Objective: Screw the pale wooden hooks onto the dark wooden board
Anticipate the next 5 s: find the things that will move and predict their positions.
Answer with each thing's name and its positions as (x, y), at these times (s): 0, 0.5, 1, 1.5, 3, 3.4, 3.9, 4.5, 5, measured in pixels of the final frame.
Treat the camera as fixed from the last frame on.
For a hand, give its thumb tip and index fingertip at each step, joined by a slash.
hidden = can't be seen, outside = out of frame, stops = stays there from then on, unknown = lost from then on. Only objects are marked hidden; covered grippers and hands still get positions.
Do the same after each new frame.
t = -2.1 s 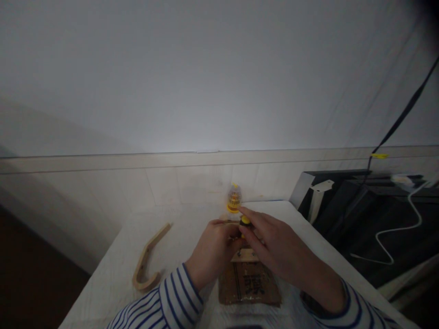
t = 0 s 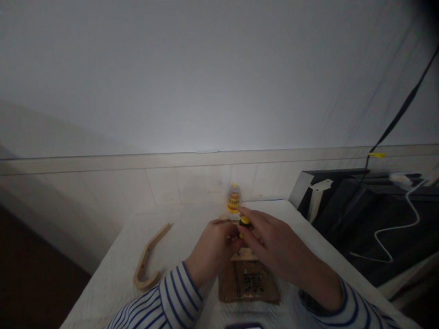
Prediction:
right hand: (242, 228)/(235, 213) (243, 227)/(234, 217) (242, 227)/(236, 219) (241, 227)/(237, 219) (243, 228)/(236, 221) (242, 227)/(237, 221) (242, 229)/(235, 216) (243, 229)/(235, 219) (242, 227)/(237, 221)

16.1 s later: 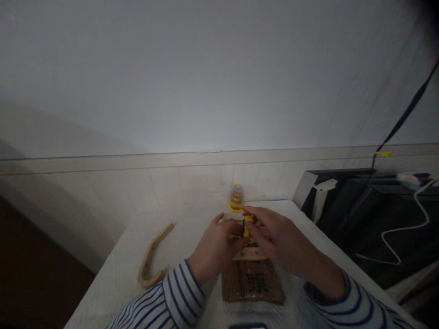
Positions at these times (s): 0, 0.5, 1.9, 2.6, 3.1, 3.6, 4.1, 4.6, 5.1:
right hand: (248, 224)/(240, 212) (247, 225)/(240, 218) (246, 226)/(237, 217) (251, 223)/(239, 216) (247, 224)/(239, 214) (243, 219)/(232, 217) (245, 223)/(232, 215) (244, 225)/(234, 218) (244, 225)/(233, 212)

